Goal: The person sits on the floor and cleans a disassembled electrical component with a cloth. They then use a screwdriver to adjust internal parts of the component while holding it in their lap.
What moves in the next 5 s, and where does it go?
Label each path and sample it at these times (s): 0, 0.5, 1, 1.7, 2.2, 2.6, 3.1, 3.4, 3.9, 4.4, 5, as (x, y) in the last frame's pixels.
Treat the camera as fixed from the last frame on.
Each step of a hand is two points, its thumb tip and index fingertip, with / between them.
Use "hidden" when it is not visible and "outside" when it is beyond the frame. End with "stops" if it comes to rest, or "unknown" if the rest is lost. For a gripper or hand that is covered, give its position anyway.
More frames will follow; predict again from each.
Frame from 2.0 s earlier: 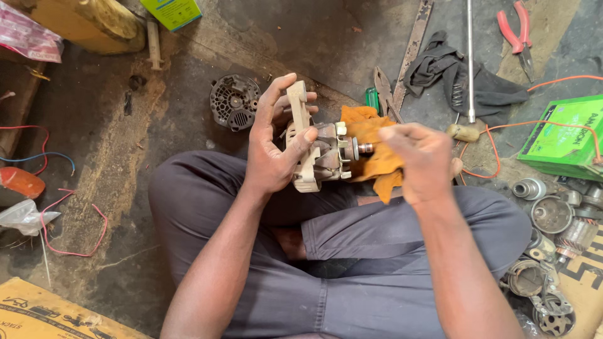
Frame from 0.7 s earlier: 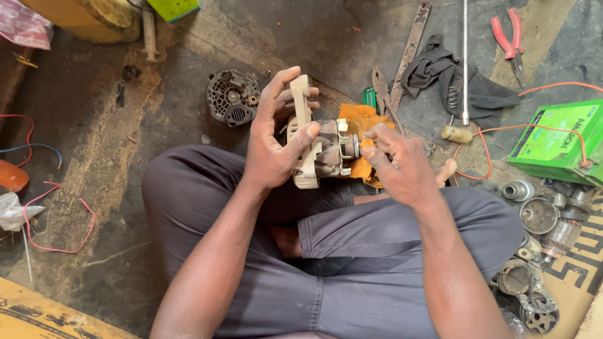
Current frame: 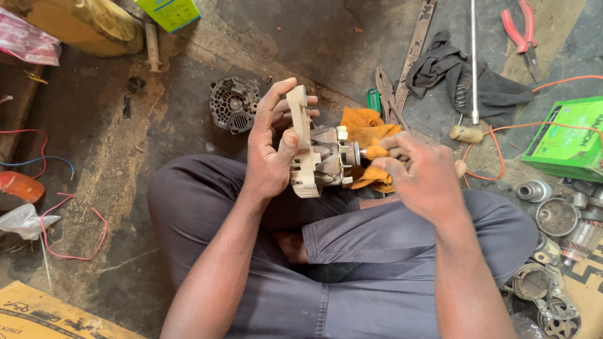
alternator housing with rotor: (320, 152) (324, 147) (322, 149) (311, 159) (305, 164) (309, 163) (306, 163) (306, 161) (310, 157) (317, 154) (324, 155)
orange cloth: (368, 147) (370, 136) (369, 150) (363, 144) (369, 157) (370, 159) (367, 160) (365, 158) (389, 147) (404, 143) (412, 140)
left hand: (295, 135)/(291, 80) (302, 134)/(289, 79) (298, 135)/(292, 79) (287, 134)/(288, 81) (274, 134)/(291, 82) (277, 132)/(289, 80) (278, 133)/(288, 81) (282, 133)/(288, 80) (287, 131)/(288, 76) (310, 140)/(283, 80) (299, 146)/(272, 85)
right hand: (379, 160)/(386, 144) (360, 160)/(366, 134) (370, 141)/(361, 128) (356, 170)/(357, 164) (383, 152)/(389, 152) (371, 143)/(372, 146) (376, 148)/(381, 147) (355, 171)/(354, 155) (431, 128)/(435, 116) (428, 134)/(436, 117) (371, 161)/(371, 155)

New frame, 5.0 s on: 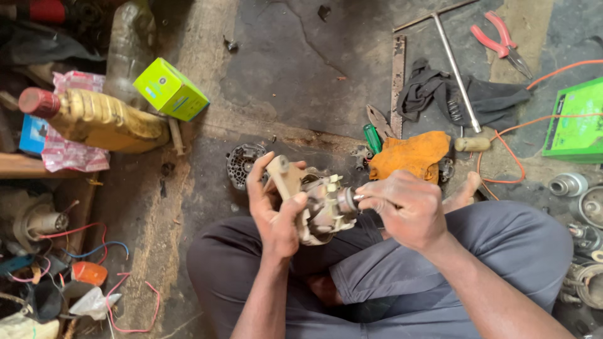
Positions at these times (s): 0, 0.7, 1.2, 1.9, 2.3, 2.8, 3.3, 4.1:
alternator housing with rotor: (318, 203) (320, 212) (327, 202) (331, 200) (332, 196) (317, 209) stops
green-handled screwdriver: (372, 138) (372, 138) (372, 138) (380, 136) (424, 89) (509, 167) (416, 306) (342, 287)
left hand: (301, 198)/(270, 152) (274, 204)/(262, 171) (278, 185)/(277, 170) (272, 175)/(277, 170) (273, 170)/(278, 166) (322, 227)/(315, 209) (419, 313)/(420, 315) (276, 289)/(266, 293)
right hand: (369, 198)/(366, 193) (353, 234)/(345, 224) (322, 220)/(319, 214) (381, 138)/(397, 131) (416, 99)/(433, 95) (588, 148)/(571, 142) (572, 250)/(577, 227) (407, 290)/(415, 265)

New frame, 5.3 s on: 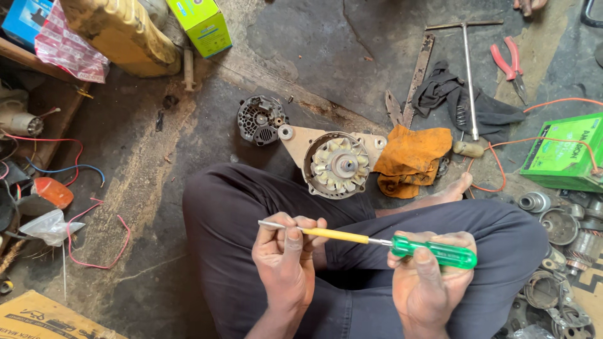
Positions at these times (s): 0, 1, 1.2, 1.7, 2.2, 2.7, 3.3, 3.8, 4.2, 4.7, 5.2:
alternator housing with rotor: (334, 162) (334, 162) (334, 162) (334, 162) (340, 156) (343, 160) stops
green-handled screwdriver: (375, 241) (399, 236) (477, 246) (487, 168) (485, 182) (470, 155) (463, 160) (463, 165) (467, 170) (394, 249) (433, 230)
left hand: (294, 229)/(294, 223) (338, 235)/(335, 232) (377, 258)/(370, 225) (360, 218)/(349, 137) (363, 199)/(353, 137) (355, 194)/(356, 139) (352, 195)/(357, 142) (353, 194)/(356, 141) (351, 193)/(357, 141) (360, 191)/(344, 128) (358, 190)/(343, 124)
right hand: (423, 251)/(440, 237) (420, 241)/(420, 231) (428, 242)/(432, 234) (400, 164)/(420, 157) (400, 165)/(422, 166) (394, 165)/(412, 158) (383, 170)/(400, 162) (380, 166)/(402, 162) (385, 173)/(406, 168) (345, 193)/(367, 201) (361, 191)/(384, 195)

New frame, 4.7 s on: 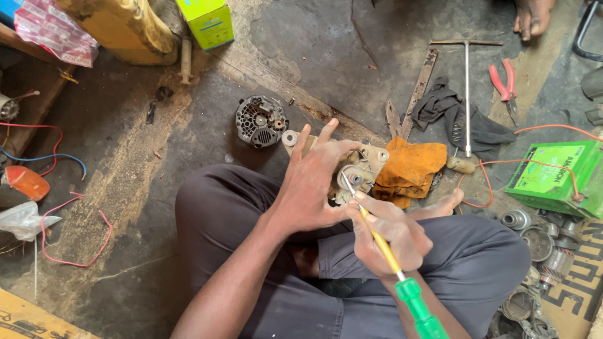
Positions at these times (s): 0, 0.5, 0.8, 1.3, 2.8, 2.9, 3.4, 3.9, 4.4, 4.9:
green-handled screwdriver: (398, 271) (436, 253) (423, 268) (416, 262) (410, 280) (429, 264) (406, 278) (424, 261) (433, 258) (445, 251)
left hand: (362, 206)/(353, 142) (360, 205)/(353, 138) (358, 210)/(352, 143) (365, 210)/(343, 143) (354, 212)/(340, 141) (354, 209)/(339, 142) (355, 203)/(331, 146) (355, 199)/(329, 147) (363, 207)/(337, 148) (357, 212)/(351, 146)
right hand: (350, 208)/(373, 220) (365, 208)/(388, 213) (357, 217)/(384, 225) (355, 211)/(376, 218) (364, 228)/(363, 215) (374, 219)/(374, 203) (361, 225)/(363, 214) (366, 221)/(367, 208) (372, 221)/(372, 207) (392, 223)/(383, 211)

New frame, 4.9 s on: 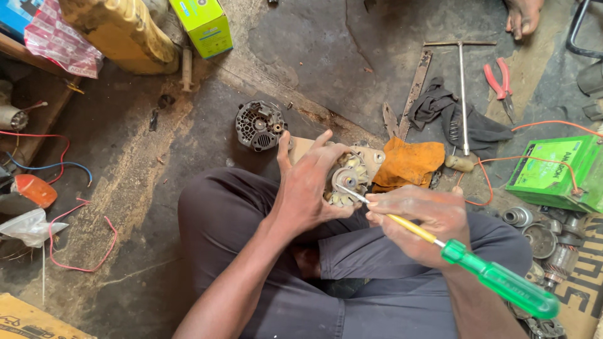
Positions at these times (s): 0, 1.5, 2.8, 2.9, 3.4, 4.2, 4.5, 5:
green-handled screwdriver: (438, 243) (415, 260) (442, 233) (417, 255) (426, 243) (434, 236) (439, 228) (412, 245)
left hand: (354, 211)/(345, 148) (363, 200)/(339, 148) (357, 201)/(352, 149) (364, 201)/(351, 149) (361, 198)/(346, 147) (351, 207)/(351, 149) (354, 210)/(348, 138) (358, 189)/(344, 138)
right hand: (387, 219)/(378, 207) (368, 215)/(373, 211) (382, 208)/(383, 200) (371, 214)/(378, 208) (372, 209)/(375, 203) (376, 206)/(378, 201) (381, 208)/(379, 202) (366, 205)/(369, 199)

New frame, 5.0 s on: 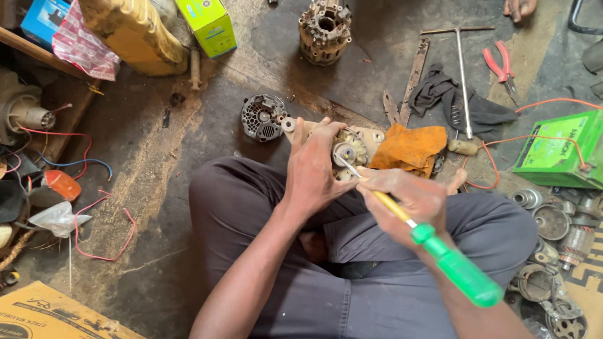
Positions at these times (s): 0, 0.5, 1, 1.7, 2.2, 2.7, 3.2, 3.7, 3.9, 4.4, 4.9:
green-handled screwdriver: (411, 223) (435, 197) (437, 215) (449, 213) (432, 220) (436, 207) (450, 192) (449, 204) (450, 197) (430, 217) (441, 188)
left hand: (358, 174)/(340, 124) (350, 194)/(348, 124) (357, 181)/(341, 132) (362, 200)/(357, 128) (366, 178)/(351, 127) (367, 177)/(347, 130) (362, 189)/(349, 125) (370, 178)/(348, 128) (368, 182)/(346, 127) (361, 179)/(346, 128) (356, 185)/(348, 129)
right hand: (364, 187)/(367, 181) (378, 187)/(374, 176) (379, 196)/(378, 187) (395, 199)/(390, 192) (381, 190)/(378, 185) (377, 186)/(376, 178) (390, 187)/(387, 178) (383, 183)/(383, 177) (384, 185)/(386, 179) (371, 187)/(374, 182) (380, 183)/(378, 177)

